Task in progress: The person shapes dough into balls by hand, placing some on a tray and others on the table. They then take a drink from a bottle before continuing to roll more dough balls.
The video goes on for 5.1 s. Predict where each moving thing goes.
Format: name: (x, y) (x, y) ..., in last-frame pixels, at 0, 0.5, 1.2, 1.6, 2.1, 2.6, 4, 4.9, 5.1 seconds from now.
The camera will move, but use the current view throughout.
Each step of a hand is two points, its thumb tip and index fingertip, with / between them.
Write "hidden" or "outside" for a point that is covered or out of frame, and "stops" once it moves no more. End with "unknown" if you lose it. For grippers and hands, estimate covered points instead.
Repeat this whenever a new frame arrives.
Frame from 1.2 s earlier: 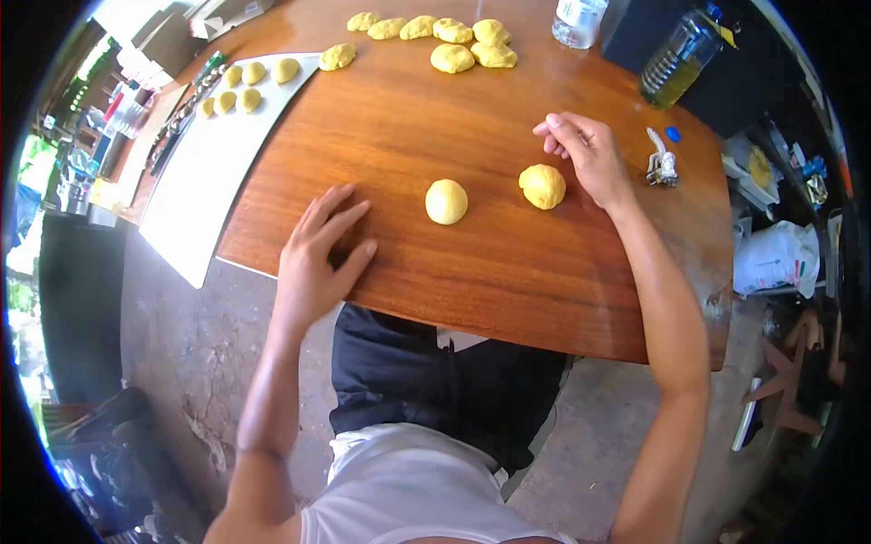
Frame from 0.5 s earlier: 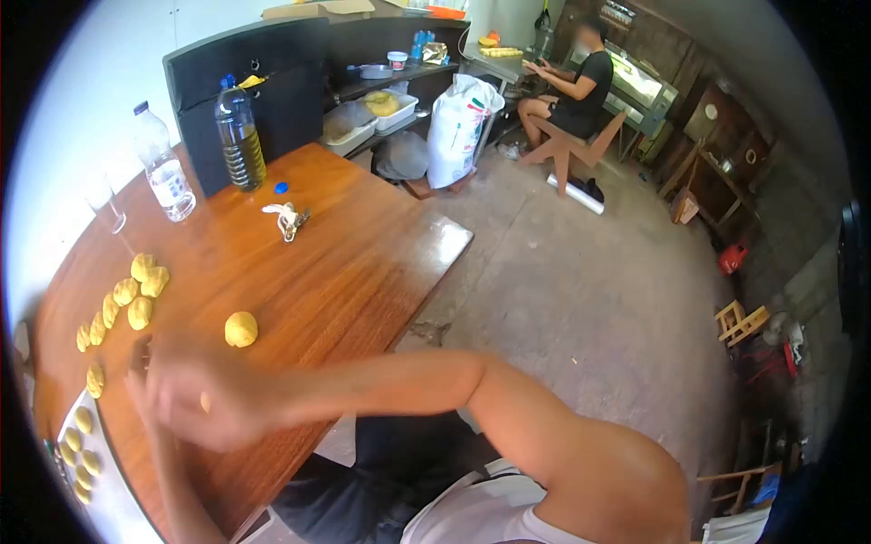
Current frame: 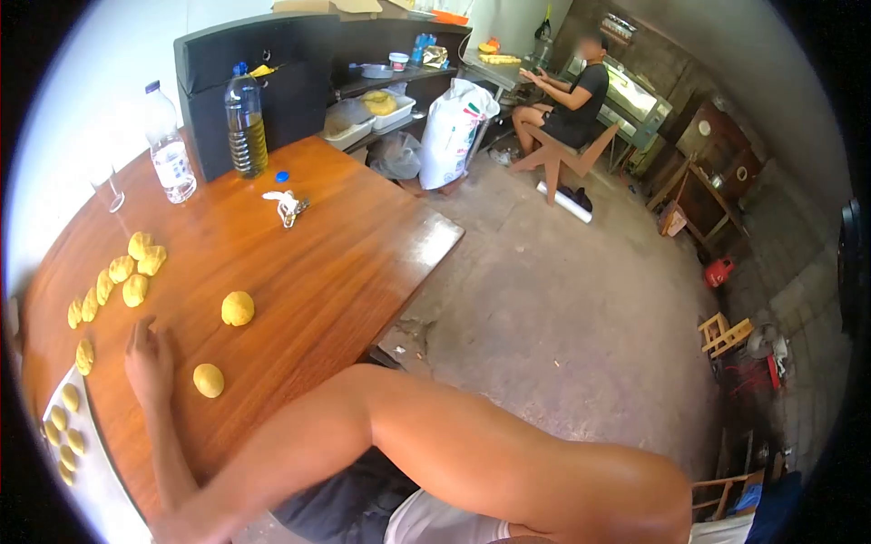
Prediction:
smooth yellow dough ball: (208, 379) (208, 379) (208, 379) (208, 379) (207, 379) (195, 360) (223, 360) stops
left hand: (157, 330)/(150, 320) (150, 335)/(146, 320) (151, 337)/(147, 326) (162, 335)/(160, 330) (229, 397)/(213, 355) (210, 382)/(201, 344) (236, 366)/(220, 342) (243, 349)/(205, 305) (222, 369)/(201, 335)
right hand: outside outside outside (214, 254)/(218, 260) (229, 241)/(240, 244) (230, 245)/(239, 245) (230, 253)/(235, 247) stops

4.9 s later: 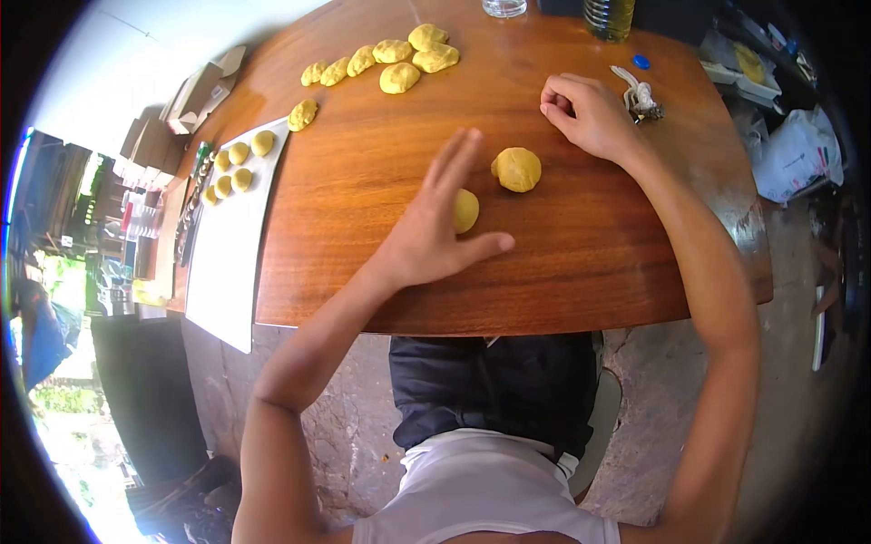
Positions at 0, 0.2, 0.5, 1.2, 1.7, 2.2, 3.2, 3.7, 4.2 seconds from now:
smooth yellow dough ball: (463, 211) (457, 211) (458, 213) (454, 212) (426, 205) (424, 210) (418, 203) hidden hidden
left hand: (491, 218)/(478, 143) (451, 223)/(452, 172) (446, 232)/(466, 200) (447, 229)/(465, 201) (419, 183)/(417, 141) (439, 224)/(446, 183) (442, 195)/(431, 190) (447, 228)/(439, 215) (456, 246)/(453, 239)

